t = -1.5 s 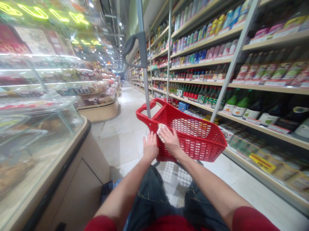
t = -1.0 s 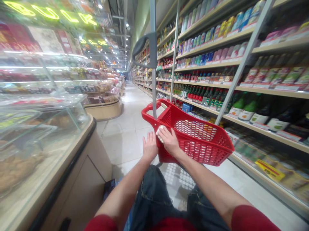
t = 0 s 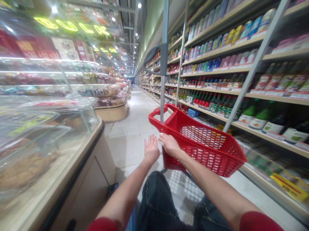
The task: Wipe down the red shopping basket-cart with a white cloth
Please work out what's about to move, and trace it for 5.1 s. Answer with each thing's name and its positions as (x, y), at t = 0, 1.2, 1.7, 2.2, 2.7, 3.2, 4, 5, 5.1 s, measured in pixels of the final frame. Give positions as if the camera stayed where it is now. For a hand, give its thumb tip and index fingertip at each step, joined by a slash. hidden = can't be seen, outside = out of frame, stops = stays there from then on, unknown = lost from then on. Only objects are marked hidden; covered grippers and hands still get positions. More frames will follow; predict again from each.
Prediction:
red shopping basket-cart: (196, 141) (194, 142) (196, 150) (194, 148) (194, 144) (189, 143) (190, 143) (195, 148) (198, 148)
white cloth: (160, 137) (186, 138) (187, 140) (205, 148) (201, 145) (210, 148) (217, 151) (200, 143) (190, 138)
left hand: (156, 148)/(155, 138) (168, 138)/(172, 128) (167, 146)/(173, 133) (168, 148)/(173, 135) (176, 148)/(177, 136) (183, 151)/(183, 140) (197, 158)/(197, 148) (184, 148)/(184, 135) (176, 141)/(175, 128)
right hand: (163, 141)/(157, 138) (188, 142)/(184, 135) (188, 147)/(185, 139) (204, 155)/(202, 147) (203, 155)/(197, 145) (213, 158)/(205, 147) (221, 163)/(212, 150) (204, 149)/(196, 141) (193, 146)/(186, 138)

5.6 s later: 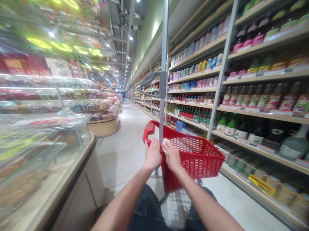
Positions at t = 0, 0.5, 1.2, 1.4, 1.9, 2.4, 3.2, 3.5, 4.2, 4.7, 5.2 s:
white cloth: (165, 144) (170, 116) (165, 120) (163, 132) (164, 133) (165, 121) (163, 132) (164, 133) (165, 131) (169, 165) (168, 162)
right hand: (169, 151)/(163, 145) (170, 126)/(165, 117) (168, 132)/(162, 128) (167, 141)/(161, 137) (167, 142)/(161, 138) (168, 132)/(161, 128) (166, 142)/(161, 138) (166, 143)/(162, 139) (169, 141)/(162, 137) (173, 172)/(166, 168) (172, 172)/(164, 167)

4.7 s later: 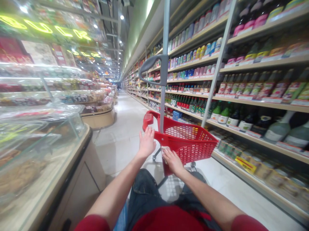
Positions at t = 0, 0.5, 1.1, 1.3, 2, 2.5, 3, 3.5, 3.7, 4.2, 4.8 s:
white cloth: (165, 151) (164, 149) (163, 150) (164, 144) (162, 137) (163, 147) (163, 152) (162, 143) (164, 149) (165, 151) (165, 153)
left hand: (154, 142)/(154, 130) (154, 142)/(154, 130) (154, 143)/(154, 131) (154, 147)/(155, 134) (154, 157)/(156, 144) (152, 159)/(154, 146) (152, 159)/(154, 146) (155, 157)/(157, 144) stops
right hand: (168, 158)/(162, 154) (167, 157)/(160, 154) (166, 158)/(160, 155) (167, 153)/(161, 147) (165, 148)/(159, 142) (166, 156)/(159, 151) (165, 160)/(159, 157) (164, 152)/(158, 147) (167, 156)/(160, 152) (169, 158)/(161, 153) (167, 159)/(161, 157)

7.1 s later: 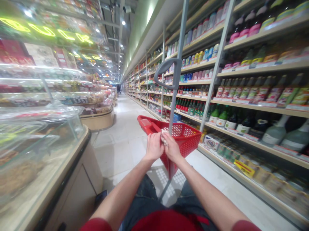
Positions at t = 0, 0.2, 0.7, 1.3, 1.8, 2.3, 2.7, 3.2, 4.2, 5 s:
red shopping basket-cart: (171, 139) (169, 139) (164, 139) (159, 138) (158, 139) (160, 140) (159, 141) (159, 140) (161, 140) (162, 141)
white cloth: (164, 135) (166, 135) (172, 134) (171, 133) (176, 131) (180, 130) (168, 131) (176, 130) (154, 129) (142, 128)
left hand: (161, 143)/(162, 133) (157, 144)/(156, 131) (160, 144)/(159, 131) (163, 146)/(163, 133) (157, 142)/(155, 129) (160, 144)/(159, 131) (163, 136)/(165, 128) (174, 139)/(177, 129) (151, 135)/(154, 127) (140, 136)/(143, 128)
right hand: (166, 143)/(160, 135) (169, 140)/(163, 133) (175, 139)/(169, 132) (174, 142)/(168, 133) (177, 137)/(172, 130) (181, 135)/(177, 128) (169, 136)/(168, 127) (178, 137)/(176, 128) (178, 140)/(176, 131) (180, 141)/(177, 135)

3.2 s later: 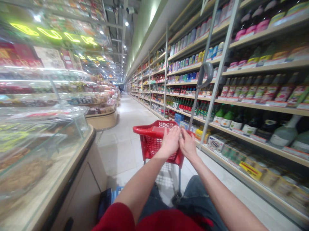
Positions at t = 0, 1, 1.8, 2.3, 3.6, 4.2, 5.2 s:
white cloth: (180, 130) (157, 128) (145, 128) (151, 129) (190, 133) (166, 128) (168, 130)
left hand: (178, 139)/(181, 129) (154, 135)/(158, 127) (143, 135)/(146, 127) (147, 137)/(151, 128) (188, 141)/(190, 133) (162, 136)/(166, 128) (163, 140)/(168, 131)
right hand: (181, 137)/(180, 128) (182, 139)/(180, 131) (184, 141)/(180, 135) (185, 142)/(181, 134) (195, 141)/(197, 131) (194, 140)/(195, 130) (181, 142)/(178, 134)

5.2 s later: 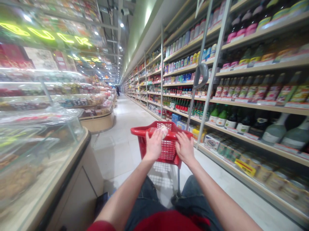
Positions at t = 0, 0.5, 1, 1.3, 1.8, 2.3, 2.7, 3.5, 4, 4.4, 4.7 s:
white cloth: (164, 131) (160, 131) (147, 130) (136, 129) (149, 129) (165, 129) (163, 129) (178, 131) (175, 136) (173, 137) (178, 137)
left hand: (159, 141)/(164, 132) (155, 140)/(159, 131) (144, 138)/(147, 129) (134, 136)/(136, 128) (147, 136)/(150, 127) (161, 138)/(165, 129) (161, 137)/(164, 128) (176, 138)/(176, 129) (168, 144)/(163, 131) stops

